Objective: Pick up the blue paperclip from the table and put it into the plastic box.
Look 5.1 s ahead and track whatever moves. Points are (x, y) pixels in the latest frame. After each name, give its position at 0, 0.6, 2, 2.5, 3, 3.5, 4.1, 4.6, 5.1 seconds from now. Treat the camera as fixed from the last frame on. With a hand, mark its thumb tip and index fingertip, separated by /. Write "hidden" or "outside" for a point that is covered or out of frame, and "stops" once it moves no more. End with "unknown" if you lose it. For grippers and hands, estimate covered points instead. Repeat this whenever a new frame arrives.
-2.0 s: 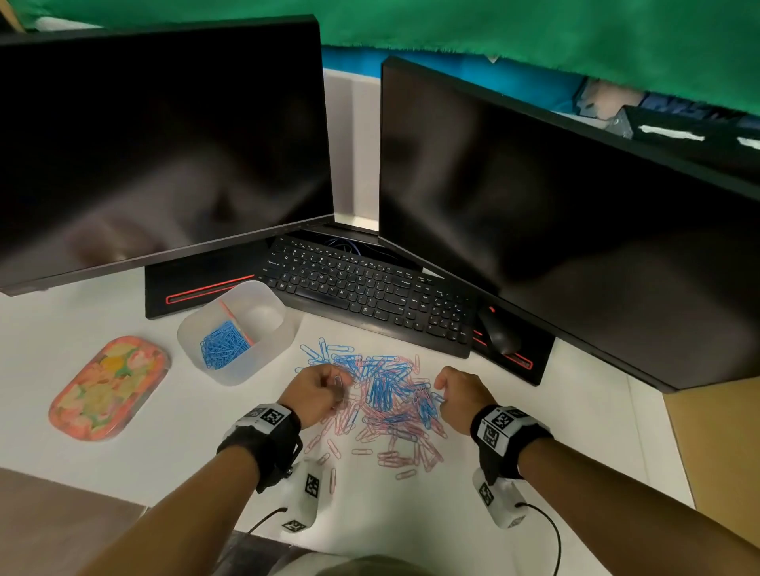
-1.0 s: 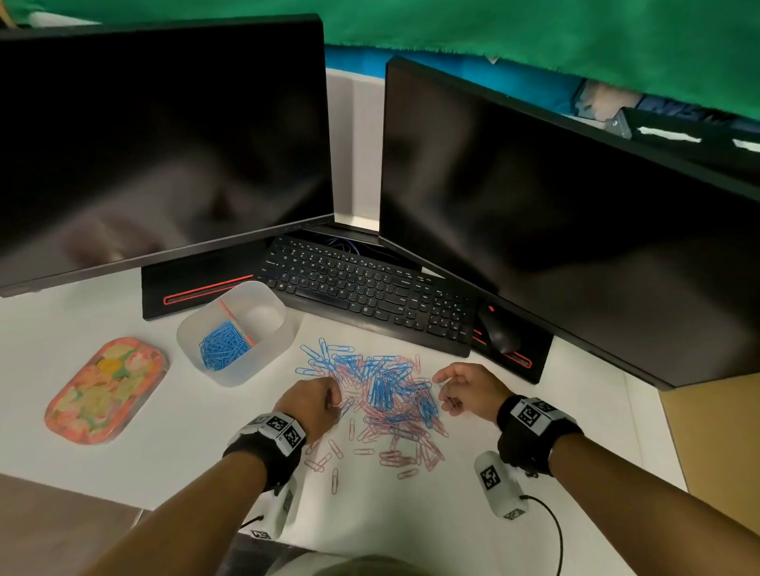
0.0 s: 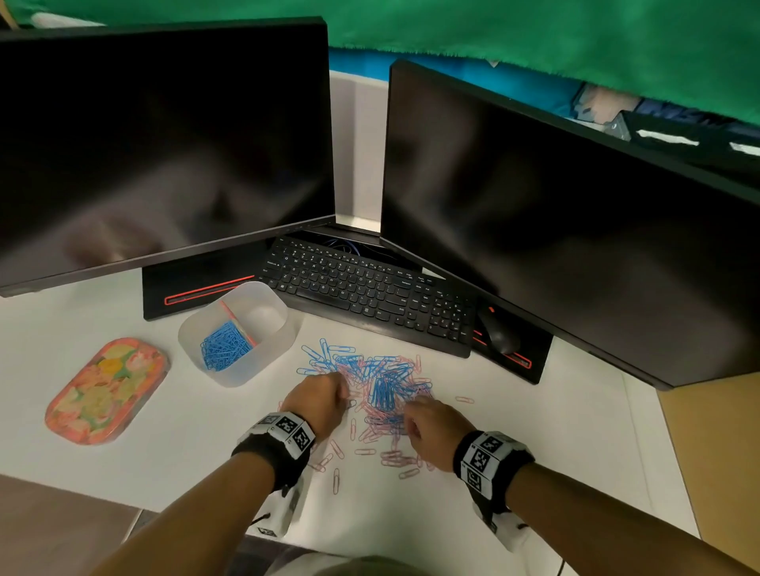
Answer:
bunch of blue paperclips: hidden (321, 384) (316, 379) (313, 379) (252, 362) hidden hidden hidden hidden
bunch of blue paperclips: hidden hidden (396, 373) (400, 370) (291, 349) hidden hidden hidden hidden
left hand: (340, 397)/(344, 401) (334, 390)/(345, 383) (332, 381)/(343, 382) (327, 389)/(338, 386) (256, 347)/(263, 337) (192, 330)/(207, 317) (305, 360)/(319, 360) (311, 377)/(324, 366) (310, 374)/(328, 367)
right hand: (414, 426)/(410, 429) (422, 428)/(412, 427) (375, 381)/(376, 388) (383, 382)/(384, 385) (280, 340)/(276, 337) (233, 312)/(229, 316) (414, 364)/(403, 364) (452, 390)/(436, 389) (432, 409)/(433, 410)

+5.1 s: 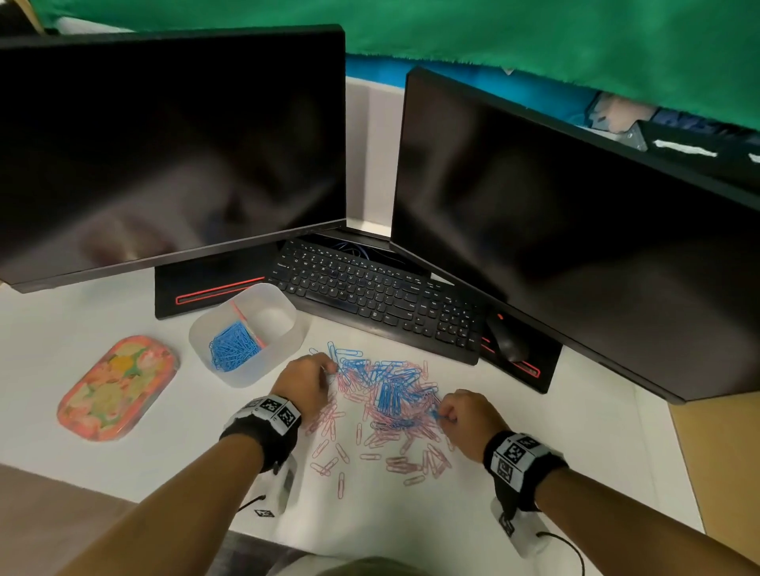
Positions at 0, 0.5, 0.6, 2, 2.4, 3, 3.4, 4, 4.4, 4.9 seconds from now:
bunch of blue paperclips: hidden (320, 360) (324, 361) (315, 377) (288, 378) (199, 347) hidden hidden hidden hidden
bunch of blue paperclips: (437, 413) (438, 399) (443, 396) (425, 394) (378, 380) (241, 331) hidden hidden hidden hidden
left hand: (317, 377)/(336, 371) (305, 352)/(318, 355) (311, 349)/(318, 353) (317, 378)/(325, 375) (290, 359)/(299, 362) (189, 308)/(201, 322) (221, 303)/(228, 302) (323, 372)/(333, 368) (333, 381)/(334, 378) (354, 391)/(345, 385)
right hand: (439, 416)/(440, 416) (443, 408)/(435, 401) (447, 406)/(438, 402) (411, 400)/(409, 408) (357, 370)/(356, 374) (235, 320)/(224, 323) (308, 316)/(301, 313) (453, 386)/(441, 386) (451, 420)/(447, 406) (450, 428)/(444, 412)

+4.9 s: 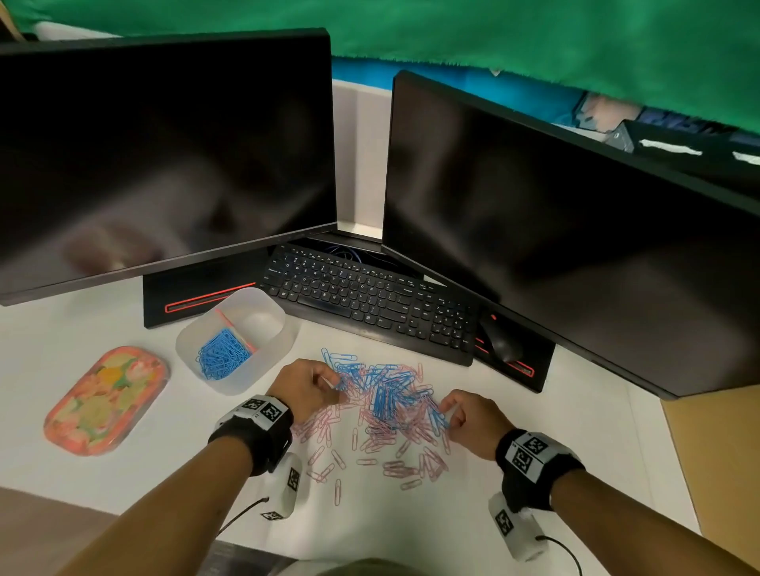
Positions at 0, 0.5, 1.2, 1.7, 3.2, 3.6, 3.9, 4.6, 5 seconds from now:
bunch of blue paperclips: (338, 385) (326, 360) (326, 355) (332, 356) hidden hidden hidden hidden (319, 364)
bunch of blue paperclips: (448, 414) (446, 405) hidden hidden hidden hidden hidden (435, 426) (438, 392)
left hand: (349, 397)/(339, 390) (332, 380)/(336, 353) (330, 358)/(320, 360) (326, 363)/(323, 368) (321, 364)/(321, 372) (323, 381)/(323, 381) (322, 382)/(322, 384) (322, 376)/(325, 380) (329, 371)/(343, 361)
right hand: (447, 431)/(440, 415) (447, 398)/(441, 402) (445, 419)/(444, 403) (451, 413)/(439, 404) (444, 409)/(440, 415) (441, 428)/(443, 426) (448, 427)/(445, 425) (441, 426)/(444, 432) (419, 397)/(424, 413)

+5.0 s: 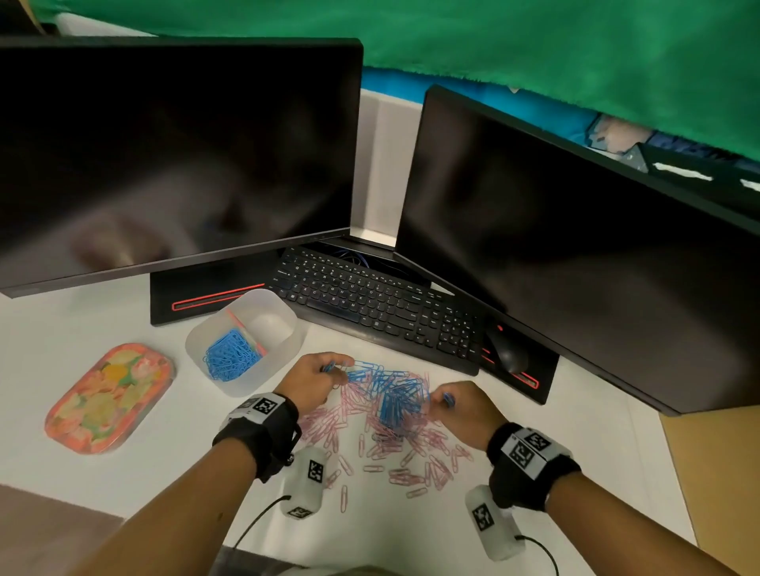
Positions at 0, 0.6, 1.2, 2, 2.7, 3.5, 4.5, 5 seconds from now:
bunch of blue paperclips: (329, 368) (219, 352) hidden hidden hidden hidden hidden hidden
bunch of blue paperclips: (448, 400) (246, 356) hidden hidden hidden hidden hidden hidden
bunch of blue paperclips: hidden hidden hidden hidden hidden (360, 363) (347, 367) (340, 368)
left hand: (339, 376)/(352, 366) (210, 338)/(219, 331) (227, 328)/(236, 318) (345, 377)/(353, 369) (332, 396)/(342, 388) (335, 369)/(351, 363) (349, 368)/(353, 371) (334, 375)/(344, 374)
right hand: (428, 405)/(433, 421) (255, 347)/(262, 360) (304, 325)/(295, 325) (442, 387)/(431, 381) (417, 392)/(413, 388) (436, 383)/(426, 377) (422, 391)/(418, 397) (427, 393)/(415, 388)

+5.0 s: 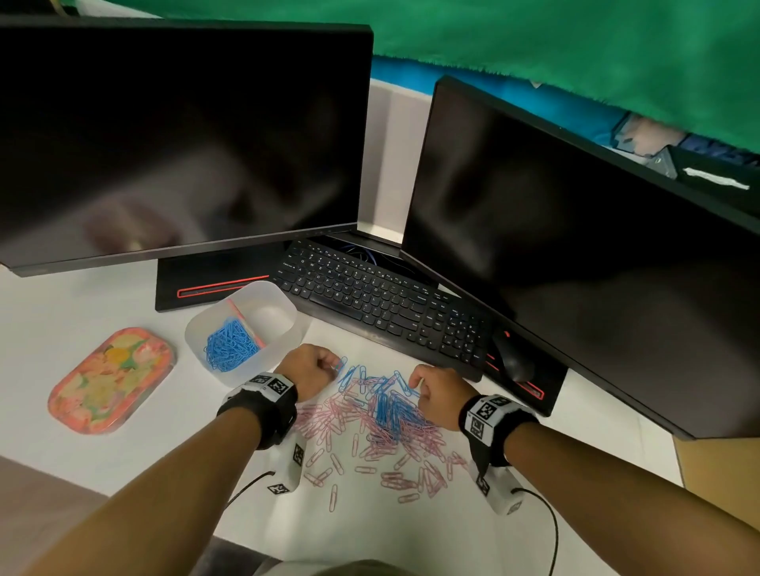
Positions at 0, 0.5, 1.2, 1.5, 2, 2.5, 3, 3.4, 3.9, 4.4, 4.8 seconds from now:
bunch of blue paperclips: (338, 366) (319, 370) (338, 371) (345, 372) (328, 361) (211, 340) hidden hidden hidden hidden hidden
bunch of blue paperclips: (418, 386) (424, 382) hidden hidden hidden (245, 347) hidden hidden hidden hidden hidden
left hand: (332, 372)/(342, 372) (319, 362)/(328, 360) (341, 371)/(341, 371) (335, 368)/(335, 370) (324, 365)/(338, 362) (212, 311)/(221, 319) (204, 301)/(212, 309) (309, 351)/(319, 353) (350, 386)/(357, 384) (327, 391)/(336, 383) (356, 368)/(354, 365)
right hand: (426, 397)/(413, 390) (427, 383)/(414, 380) (409, 382)/(408, 374) (420, 382)/(406, 370) (393, 365)/(392, 379) (239, 329)/(244, 345) (242, 310)/(240, 317) (376, 337)/(365, 345) (407, 392)/(397, 387) (384, 379)/(380, 375) (390, 388)/(386, 394)

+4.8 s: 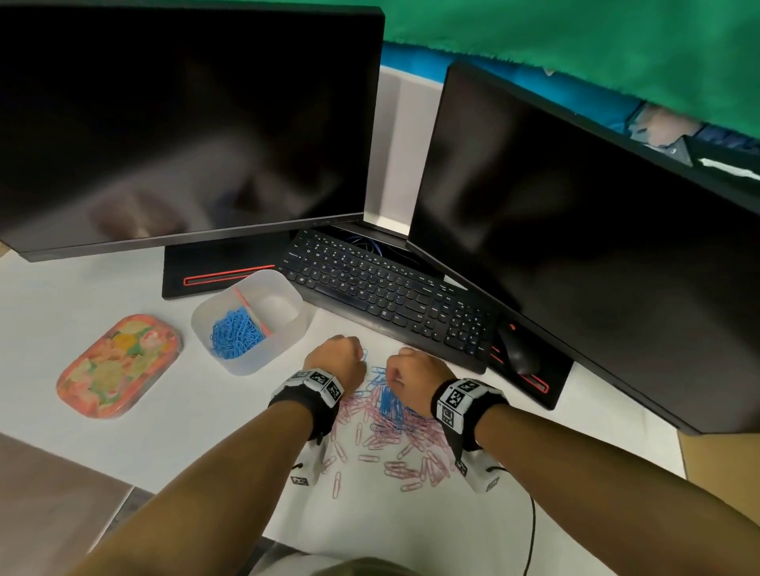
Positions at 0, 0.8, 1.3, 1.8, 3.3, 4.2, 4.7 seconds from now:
bunch of blue paperclips: (363, 355) (360, 355) (340, 351) hidden (275, 344) hidden hidden
bunch of blue paperclips: hidden hidden (380, 390) hidden (322, 344) hidden hidden
left hand: (360, 358)/(359, 355) (348, 360)/(364, 346) (332, 361)/(347, 354) (350, 368)/(364, 374) (272, 326)/(283, 321) (224, 303)/(233, 299) (359, 375)/(366, 377)
right hand: (394, 379)/(390, 384) (430, 383)/(423, 383) (395, 386)/(376, 385) (389, 360)/(382, 360) (321, 344)/(316, 340) (260, 297)/(252, 300) (414, 354)/(407, 365)

